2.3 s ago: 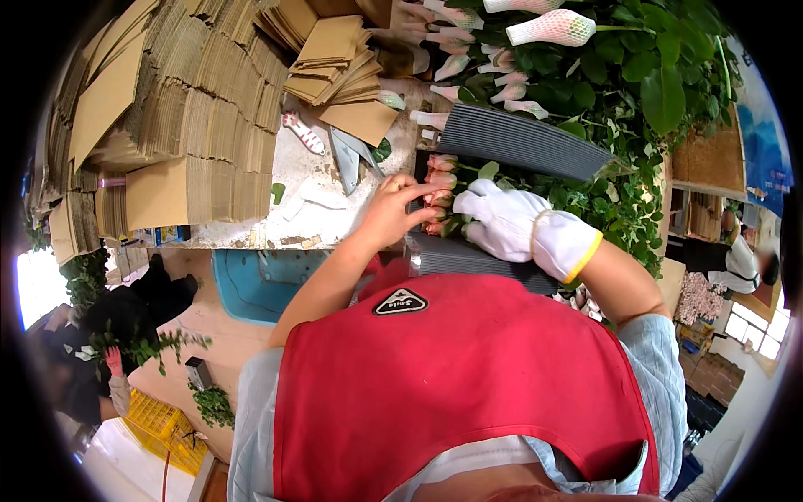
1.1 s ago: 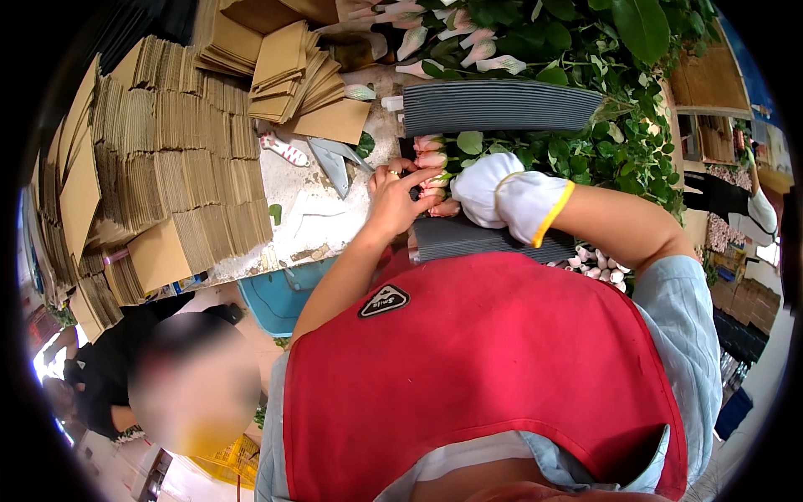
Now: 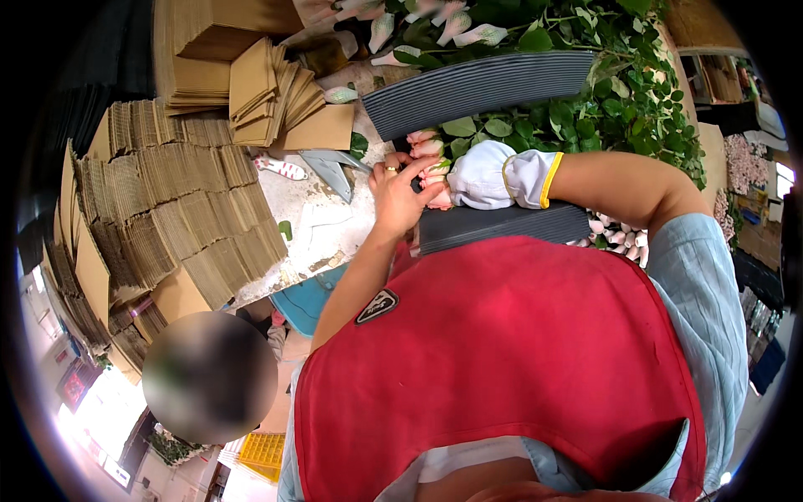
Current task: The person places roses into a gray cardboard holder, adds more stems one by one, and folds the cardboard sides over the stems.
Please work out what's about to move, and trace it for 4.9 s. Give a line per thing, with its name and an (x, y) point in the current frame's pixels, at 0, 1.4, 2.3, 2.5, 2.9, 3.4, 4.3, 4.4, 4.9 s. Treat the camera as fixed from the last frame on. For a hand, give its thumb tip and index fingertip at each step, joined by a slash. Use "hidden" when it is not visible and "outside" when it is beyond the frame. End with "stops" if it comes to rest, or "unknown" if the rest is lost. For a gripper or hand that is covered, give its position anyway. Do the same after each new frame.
bunch of pink roses: (432, 169) (433, 166) (430, 168) (430, 168) (432, 168) (433, 167) (436, 168) (432, 168) (450, 188)
left hand: (439, 189)/(433, 161) (439, 189)/(429, 159) (440, 191)/(427, 159) (439, 190)/(426, 158) (439, 189)/(424, 159) (407, 192)/(401, 168) (438, 193)/(428, 165) (413, 194)/(402, 171) (452, 192)/(445, 149)
right hand: (462, 193)/(470, 189) (439, 167)/(418, 143) (452, 155)/(449, 149) (466, 163)/(466, 158) (460, 169)/(456, 162) (484, 177)/(484, 171) (460, 147)/(433, 129) (481, 160)/(449, 140) (460, 139)/(445, 107)

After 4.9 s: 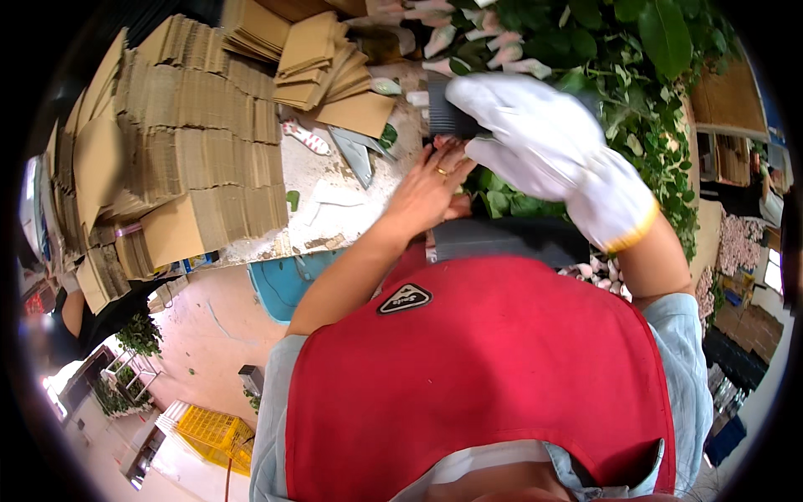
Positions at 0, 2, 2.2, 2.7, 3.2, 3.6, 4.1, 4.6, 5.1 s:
dark gray corrugated cardboard sheet: hidden (605, 116) (608, 111) (576, 87) (623, 103) (539, 61) (517, 69) (511, 214) (495, 75)
left hand: (462, 205)/(467, 163) (467, 126)/(455, 157) (478, 143)/(455, 154) (435, 183)/(432, 200) (471, 200)/(461, 195) (437, 182)/(425, 185) (427, 192)/(418, 199) (454, 203)/(456, 174) (460, 215)/(482, 166)
right hand: (492, 150)/(486, 119) (544, 178)/(565, 204) (543, 201)/(557, 220) (518, 188)/(508, 166) (566, 200)/(565, 183) (513, 181)/(490, 154) (502, 206)/(480, 167) (490, 248)/(461, 226) (504, 134)/(489, 92)

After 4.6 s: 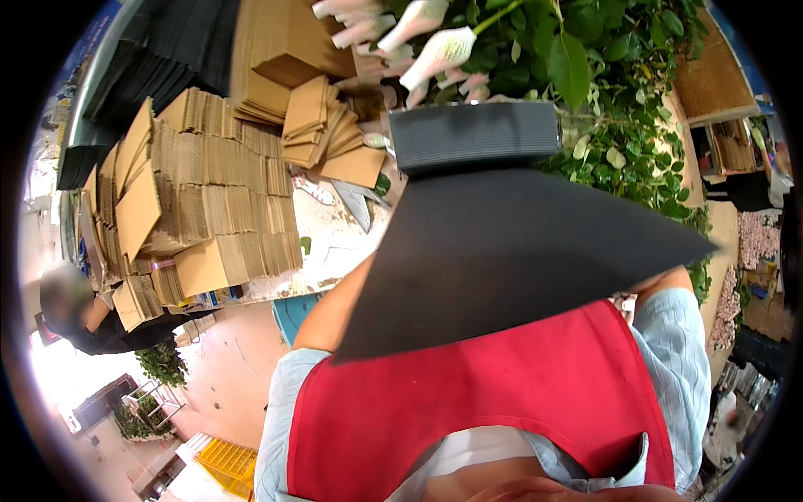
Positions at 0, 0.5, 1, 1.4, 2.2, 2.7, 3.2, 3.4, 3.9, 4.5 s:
dark gray corrugated cardboard sheet: (496, 245) (467, 118) (481, 128) (474, 134) (473, 147) (473, 152) (473, 147) (474, 138) (464, 134) (456, 125)
small brown cardboard piece: hidden hidden (303, 114) (477, 236) (470, 225) (463, 218) (457, 216) (450, 194) (457, 212) (485, 219)
left hand: (450, 239)/(450, 213) (456, 250)/(473, 203) (473, 244)/(467, 191) (460, 244)/(478, 206) (449, 239)/(456, 203) (444, 238)/(448, 205) (446, 245)/(454, 211) (454, 244)/(461, 202) (445, 246)/(466, 211) (476, 243)/(480, 220)
right hand: (466, 276)/(434, 259) (471, 173)/(451, 138) (304, 136)/(310, 129) (503, 222)/(461, 165) (471, 219)/(498, 232) (457, 214)/(477, 222) (459, 213)/(486, 210) (464, 231)/(465, 223) (481, 171)/(466, 157) (487, 180)/(460, 159)

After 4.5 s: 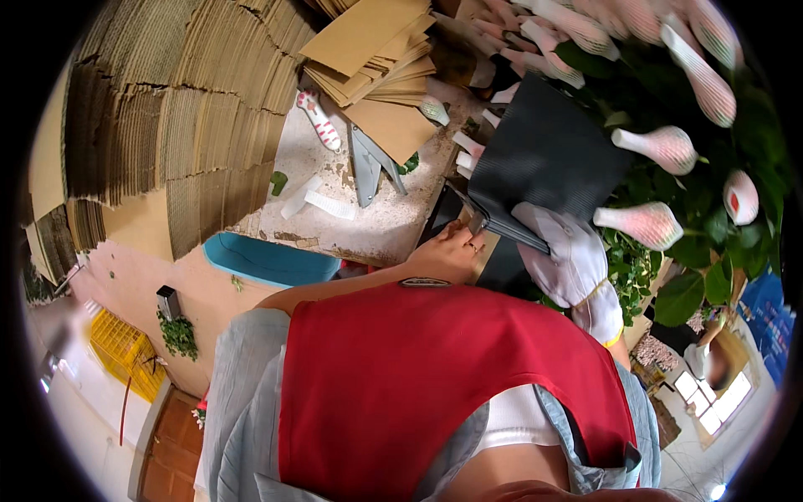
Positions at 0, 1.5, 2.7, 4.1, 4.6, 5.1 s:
dark gray corrugated cardboard sheet: (540, 169) (550, 224) stops
small brown cardboard piece: (484, 246) (450, 206) (459, 209) stops
rose stem with net-sleeved bud: hidden hidden (471, 238) (490, 230) (489, 235) (506, 246)
rose stem with net-sleeved bud: hidden hidden (643, 258) (589, 206) (581, 164) hidden
left hand: (464, 265)/(478, 244) (433, 232)/(439, 222) (423, 233)/(434, 204) (433, 213)/(444, 190) (429, 220)/(440, 199) (430, 224)/(443, 198)
right hand: (531, 247)/(523, 212) (619, 211)/(615, 197) (663, 282)/(663, 269) (596, 280)/(596, 265) (613, 220)/(610, 221) (723, 341)/(731, 336)

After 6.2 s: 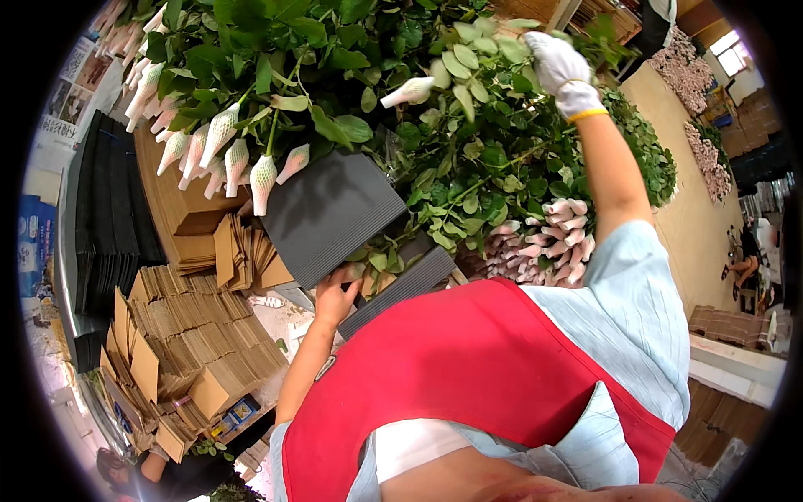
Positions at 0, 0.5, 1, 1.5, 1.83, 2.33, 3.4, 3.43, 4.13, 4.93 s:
rose stem with net-sleeved bud: (496, 60) (428, 237) (438, 244) (436, 237) hidden hidden hidden hidden hidden hidden
rose stem with net-sleeved bud: hidden hidden hidden (572, 29) (468, 199) (442, 197) (437, 187) (436, 190) (462, 156) (408, 214)
rose stem with net-sleeved bud: hidden hidden hidden hidden hidden hidden hidden hidden (404, 182) (391, 208)
left hand: (359, 281)/(347, 263) (355, 277)/(358, 267) (368, 303)/(369, 284) (369, 299)/(369, 281) (376, 295)/(362, 275) (375, 279)/(372, 262) (374, 280)/(363, 253) (373, 280)/(362, 253) (367, 277)/(364, 263) (395, 254)/(384, 230)
right hand: (534, 49)/(522, 38) (472, 214)/(473, 214) (437, 159)/(429, 151) (556, 60)/(550, 41) (470, 190)/(453, 180) (467, 187)/(464, 187) (438, 182)/(438, 181) (441, 172)/(442, 172) (474, 138)/(472, 135) (429, 154)/(397, 130)

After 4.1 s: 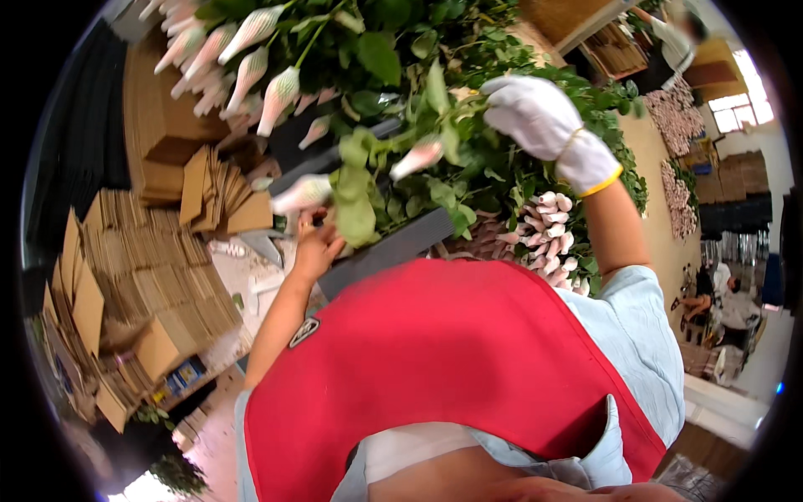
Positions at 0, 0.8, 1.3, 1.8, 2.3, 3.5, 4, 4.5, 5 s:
rose stem with net-sleeved bud: (479, 125) (410, 171) (371, 199) (395, 229) (406, 197) hidden hidden hidden hidden
rose stem with net-sleeved bud: (414, 138) (394, 162) (382, 177) (392, 185) (395, 165) hidden hidden hidden hidden
leafy green stem: hidden hidden hidden hidden hidden hidden (534, 46) (511, 111) (580, 134)
left hand: (341, 237)/(341, 222) (373, 218)/(368, 191) (357, 239)/(352, 217) (341, 247)/(346, 223) (348, 237)/(340, 204) (337, 245)/(334, 210) (336, 241)/(334, 205) (331, 236)/(331, 201) (343, 236)/(339, 200)
right hand: (495, 111)/(493, 109) (436, 121)/(412, 90) (441, 163)/(405, 155) (430, 177)/(399, 173) (448, 148)/(445, 148) (428, 107)/(426, 103) (543, 45)/(538, 38) (485, 129)/(483, 127) (612, 130)/(603, 119)

